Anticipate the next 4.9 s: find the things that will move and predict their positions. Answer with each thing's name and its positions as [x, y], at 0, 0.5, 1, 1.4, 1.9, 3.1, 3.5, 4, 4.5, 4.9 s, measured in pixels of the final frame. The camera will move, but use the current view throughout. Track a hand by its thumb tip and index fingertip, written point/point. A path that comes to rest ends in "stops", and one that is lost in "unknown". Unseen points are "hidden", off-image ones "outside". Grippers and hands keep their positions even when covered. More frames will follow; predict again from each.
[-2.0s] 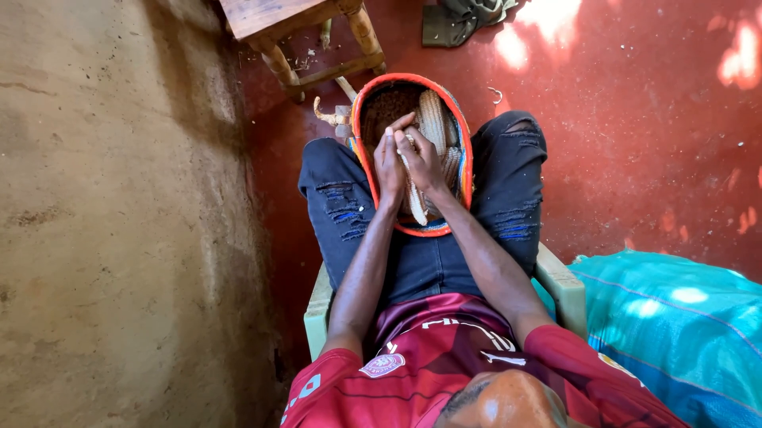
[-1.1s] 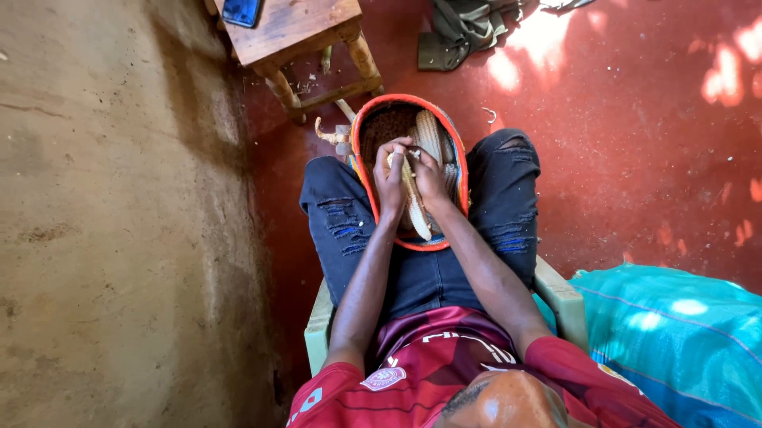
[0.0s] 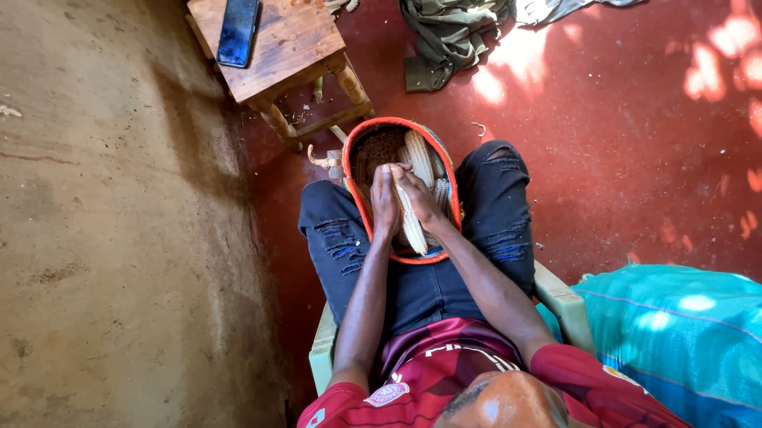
pale corn cob: [408, 213] [406, 210] [404, 215] [405, 214] [401, 197] [391, 199] [389, 197] [390, 188] [390, 188] [379, 186]
left hand: [381, 169]/[400, 168] [380, 170]/[399, 169] [379, 167]/[388, 172] [384, 168]/[393, 173] [379, 163]/[393, 161] [367, 170]/[391, 175] [363, 166]/[388, 167] [380, 172]/[390, 163] [379, 168]/[388, 159] [363, 167]/[386, 180]
right hand: [397, 169]/[382, 170] [402, 165]/[393, 182] [387, 178]/[383, 190] [398, 175]/[388, 185] [398, 169]/[398, 162] [394, 181]/[386, 186] [384, 192]/[385, 197] [396, 180]/[391, 187] [400, 181]/[393, 186] [388, 188]/[393, 202]

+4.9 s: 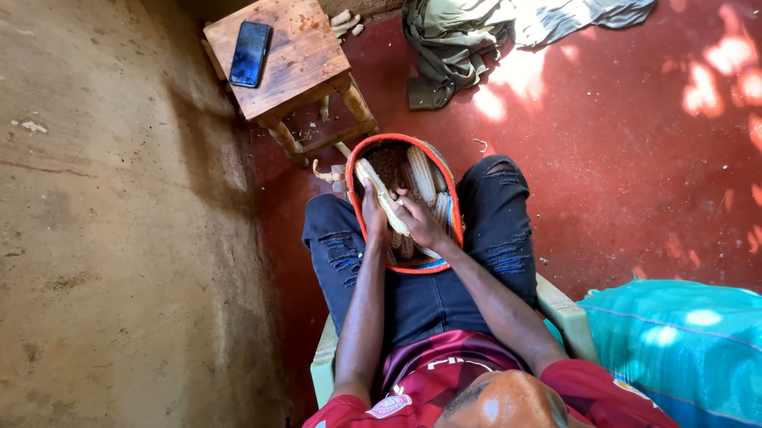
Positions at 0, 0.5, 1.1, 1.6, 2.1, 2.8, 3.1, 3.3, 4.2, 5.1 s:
pale corn cob: [382, 197] [381, 198] [381, 197] [380, 198] [379, 197] [382, 199] [387, 198] [386, 199] [393, 209] [396, 216]
left hand: [366, 180]/[389, 192] [363, 181]/[385, 183] [364, 181]/[386, 184] [356, 182]/[380, 182] [354, 182]/[379, 183] [367, 183]/[384, 186] [379, 178]/[391, 182] [377, 178]/[391, 182] [374, 183]/[376, 175] [377, 184]/[388, 184]

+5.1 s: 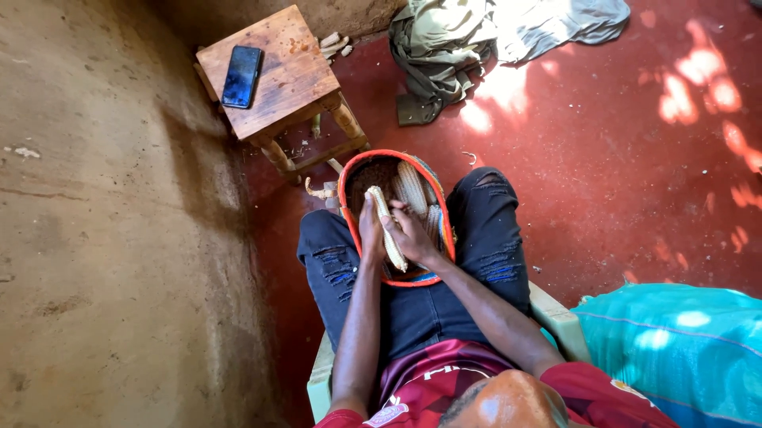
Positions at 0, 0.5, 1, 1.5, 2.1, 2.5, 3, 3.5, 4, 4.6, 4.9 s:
right hand: [381, 214]/[382, 220] [376, 220]/[381, 226] [381, 217]/[380, 218] [388, 215]/[381, 220] [386, 214]/[379, 214] [375, 213]/[379, 211] [384, 205]/[378, 204] [378, 203]/[374, 201] [371, 202]/[369, 199] stops

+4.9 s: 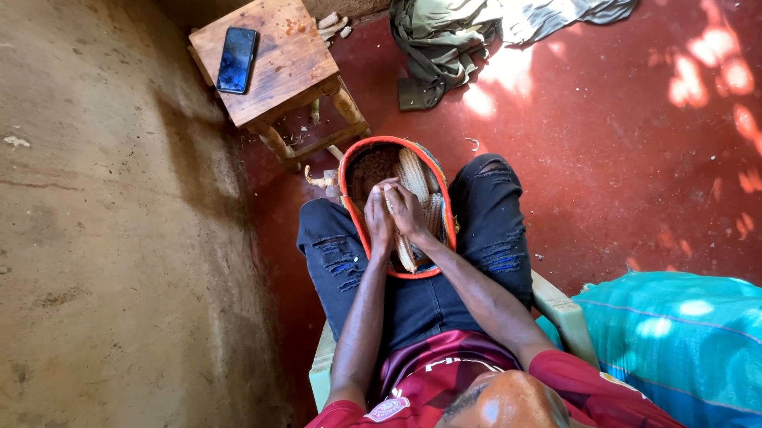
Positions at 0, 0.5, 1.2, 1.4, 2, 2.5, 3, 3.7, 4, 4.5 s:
left hand: [377, 188]/[398, 186] [375, 187]/[396, 188] [381, 193]/[398, 187] [374, 190]/[391, 180] [373, 190]/[388, 178] [367, 189]/[387, 191] [358, 188]/[376, 191] [367, 186]/[389, 180] [377, 188]/[399, 179] [380, 192]/[398, 183]
right hand: [370, 194]/[370, 190] [371, 194]/[372, 189] [369, 197]/[371, 189] [368, 200]/[371, 193] [370, 204]/[374, 197] [367, 204]/[373, 197] [386, 216]/[386, 209] [382, 207]/[385, 206] [382, 205]/[389, 189] [392, 188]/[380, 195]

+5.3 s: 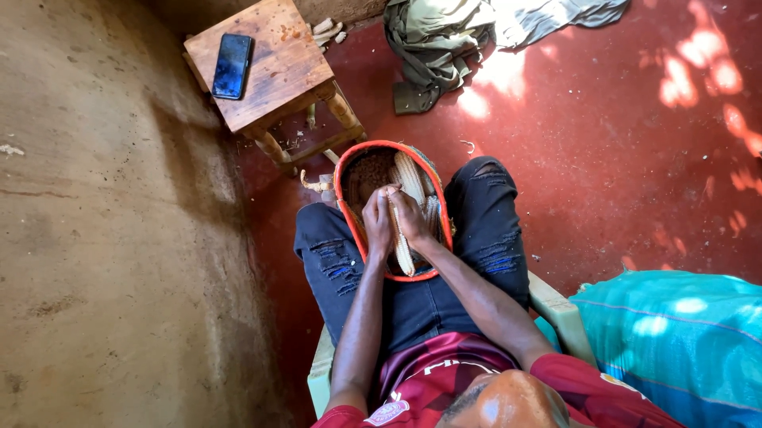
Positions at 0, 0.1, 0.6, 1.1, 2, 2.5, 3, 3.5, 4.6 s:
pale corn cob: [399, 234] [399, 234] [400, 234] [395, 230] [397, 233] [390, 221] [391, 222] [390, 222] [376, 218]
left hand: [381, 189]/[398, 187] [380, 191]/[398, 187] [379, 192]/[398, 190] [358, 191]/[381, 194] [363, 191]/[378, 193] [367, 190]/[388, 185] [374, 191]/[387, 186] [375, 190]/[380, 188] [347, 190]/[365, 185]
right hand: [385, 190]/[373, 197] [384, 191]/[373, 197] [375, 196]/[370, 200] [372, 204]/[373, 204] [386, 199]/[381, 216] [381, 203]/[381, 199] [383, 202]/[378, 195] [393, 201]/[383, 208] [382, 218]/[384, 230]

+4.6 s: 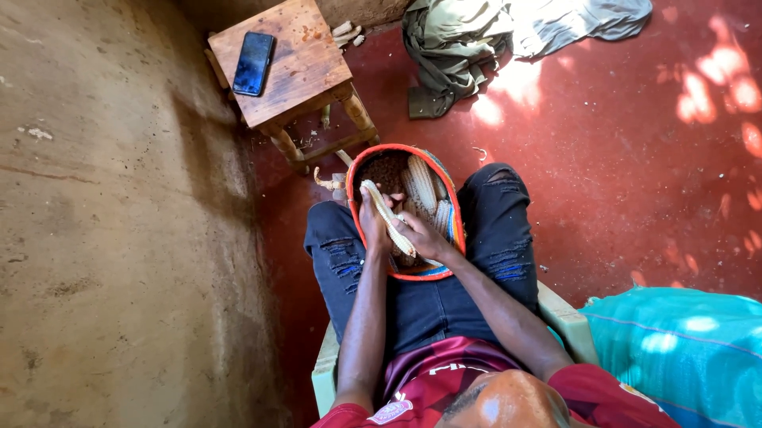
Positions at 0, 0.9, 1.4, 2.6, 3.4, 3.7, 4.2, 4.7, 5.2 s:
pale corn cob: [388, 218] [394, 199] [384, 203] [380, 203] [381, 201] [384, 199] [387, 201] stops
left hand: [361, 189]/[379, 185] [388, 185]/[404, 194] [363, 187]/[384, 192] [357, 193]/[383, 191] [368, 188]/[387, 192] [373, 188]/[391, 192] [384, 187]/[394, 183] [373, 187]/[393, 191] [380, 181]/[390, 180]
right hand: [394, 218]/[396, 230] [407, 205]/[402, 208] [403, 207]/[396, 210] [398, 212]/[388, 215] [392, 221]/[393, 231] [392, 210]/[392, 213] stops

